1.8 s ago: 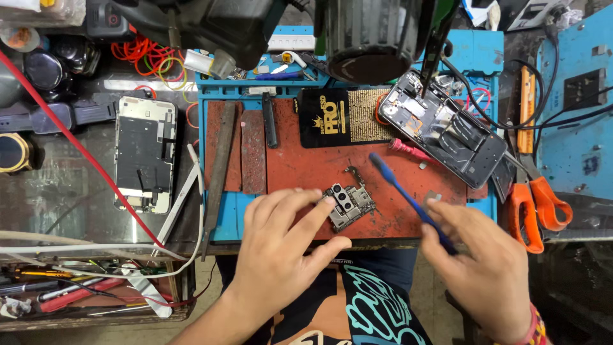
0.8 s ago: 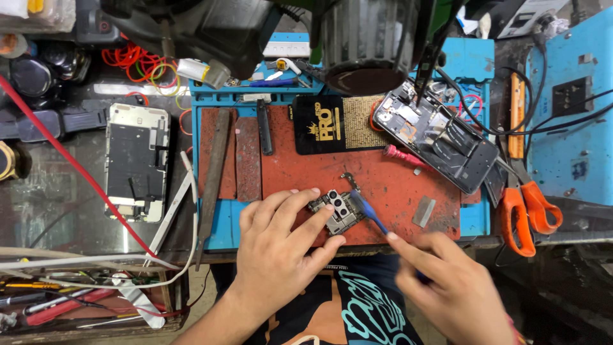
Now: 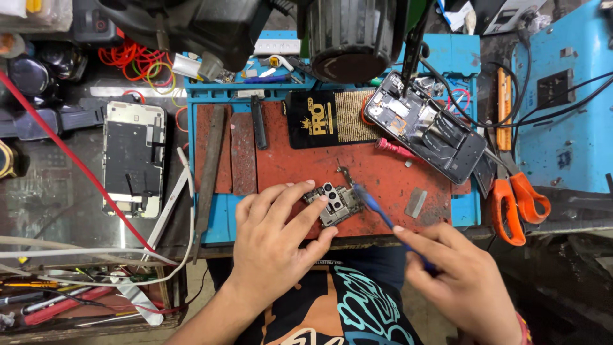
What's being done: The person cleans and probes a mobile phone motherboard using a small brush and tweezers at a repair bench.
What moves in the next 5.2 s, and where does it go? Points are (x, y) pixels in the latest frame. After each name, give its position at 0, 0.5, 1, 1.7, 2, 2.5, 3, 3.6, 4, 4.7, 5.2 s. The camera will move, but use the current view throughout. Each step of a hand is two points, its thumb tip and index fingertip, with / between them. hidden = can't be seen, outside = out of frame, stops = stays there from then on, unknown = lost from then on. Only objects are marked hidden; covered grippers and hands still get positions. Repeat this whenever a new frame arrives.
blue toothbrush: (391, 224) (377, 245) (402, 196) (355, 136) (352, 133) (354, 135) (355, 133) (356, 132) (354, 132) (357, 137) (358, 140)
phone motherboard: (338, 204) (330, 204) (333, 200) (325, 196) (325, 195) (325, 196) (324, 193) (324, 193) (324, 195) (324, 196) (319, 197)
left hand: (329, 232)/(322, 200) (306, 214)/(308, 170) (333, 226)/(315, 172) (345, 236)/(303, 158) (343, 231)/(305, 156) (333, 229)/(306, 162) (329, 226)/(297, 161) stops
right hand: (410, 261)/(401, 230) (397, 281)/(384, 246) (411, 233)/(418, 203) (346, 186)/(340, 173) (339, 186)/(341, 174) (340, 188)/(342, 176) (341, 183)/(351, 178) (348, 180)/(350, 176) (343, 176)/(346, 171) (343, 185)/(340, 178) (336, 195)/(328, 186)

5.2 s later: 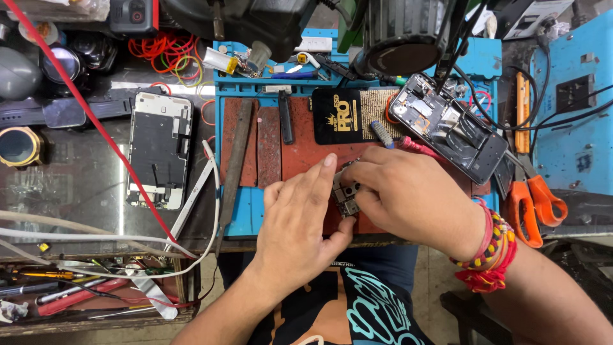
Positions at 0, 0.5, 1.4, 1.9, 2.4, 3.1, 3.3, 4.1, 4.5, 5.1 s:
blue toothbrush: (386, 139) (382, 134) (390, 145) (389, 139) (392, 143) (438, 185) (428, 230) (384, 227) (387, 224) (384, 228)
phone motherboard: (345, 194) (341, 198) (352, 189) (356, 189) (350, 187) (357, 217) stops
triple-lens camera module: (351, 190) (353, 188) (358, 185) (362, 180) (377, 157) stops
left hand: (349, 223)/(328, 157) (347, 222)/(328, 156) (351, 219)/(335, 165) (349, 218)/(342, 174) (340, 217)/(331, 174) (327, 230)/(359, 195) (343, 240)/(358, 192) (353, 243)/(359, 194) (356, 242)/(362, 193) (356, 243)/(361, 189)
right hand: (362, 192)/(353, 183) (355, 185)/(351, 174) (374, 195)/(370, 162) (373, 191)/(367, 152) (395, 159)/(400, 125) (443, 203)/(449, 183) (431, 253)/(431, 217) (397, 262)/(386, 228) (412, 262)/(391, 228) (412, 262)/(390, 227)

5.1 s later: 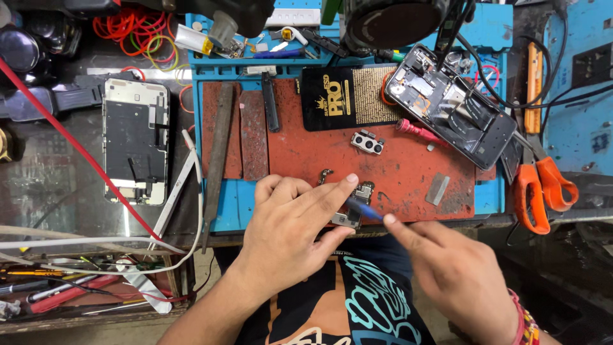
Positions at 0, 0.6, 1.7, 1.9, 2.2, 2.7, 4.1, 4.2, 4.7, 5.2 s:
blue toothbrush: (380, 218) (425, 213) (423, 172) stops
phone motherboard: (351, 208) (350, 201) (362, 198) (360, 198) (361, 197) (360, 198) (366, 197) stops
steel tweezers: (523, 142) (523, 142) (523, 140) (534, 128) (567, 106) (578, 221) (442, 235) stops
left hand: (349, 235)/(353, 177) (354, 235)/(353, 181) (356, 229)/(357, 194) (356, 229)/(356, 194) (354, 228)/(355, 194) (356, 231)/(355, 190) (368, 236)/(362, 199) stops
right hand: (412, 252)/(388, 216) (429, 238)/(428, 201) (518, 141)/(529, 121) (539, 129)/(549, 120) (584, 147)/(596, 138) (522, 223)/(541, 215) (390, 224)/(407, 225) stops

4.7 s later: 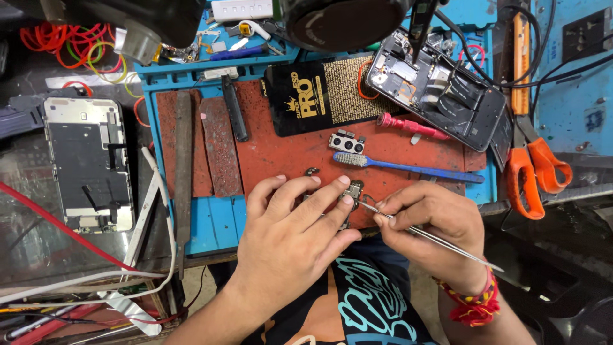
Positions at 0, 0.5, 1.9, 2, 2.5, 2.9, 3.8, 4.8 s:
right hand: (378, 221)/(395, 224) (377, 225)/(395, 228) (379, 219)/(396, 219) (380, 217)/(397, 218) (379, 213)/(399, 215) (380, 205)/(398, 208) (380, 221)/(399, 221) (379, 220)/(396, 221)

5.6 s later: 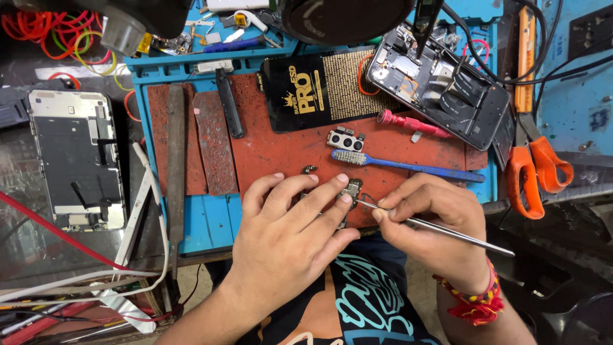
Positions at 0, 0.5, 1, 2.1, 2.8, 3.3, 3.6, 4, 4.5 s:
phone motherboard: (351, 196) (351, 194) (350, 194) (350, 195) (350, 195) (343, 199) (342, 199) (342, 202) (337, 199)
steel tweezers: (436, 227) (437, 227) (438, 226) (436, 228) (435, 226) (465, 218) (500, 220) (487, 243) (443, 259)
right hand: (378, 216)/(398, 216) (380, 218)/(397, 217) (380, 217)/(397, 219) (379, 214)/(398, 216) (379, 214)/(399, 216) (417, 199)/(436, 199) (462, 203)/(456, 197) (511, 214)/(443, 239) (383, 238)/(401, 243)

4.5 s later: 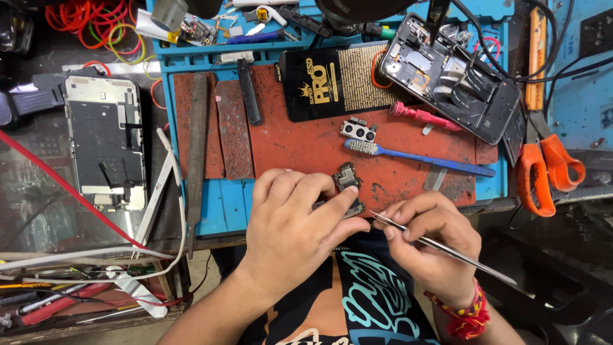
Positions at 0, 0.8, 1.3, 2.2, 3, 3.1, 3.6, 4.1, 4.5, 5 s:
phone motherboard: (347, 190) (343, 178) stops
steel tweezers: (448, 252) (434, 252) (416, 249) (421, 246) (431, 256) (430, 253) (444, 223) (441, 224) (447, 221) (453, 220)
left hand: (364, 230)/(351, 192) (348, 232)/(350, 192) (348, 229)/(348, 191) (348, 229)/(348, 192) (348, 232)/(348, 194) stops
right hand: (389, 231)/(407, 236) (383, 230)/(403, 237) (367, 226)/(388, 229) (370, 222)/(392, 229) (388, 229)/(417, 213) (390, 231)/(426, 211) (387, 220)/(425, 207) (385, 219)/(422, 207) (389, 215)/(425, 203) (394, 209)/(430, 199)

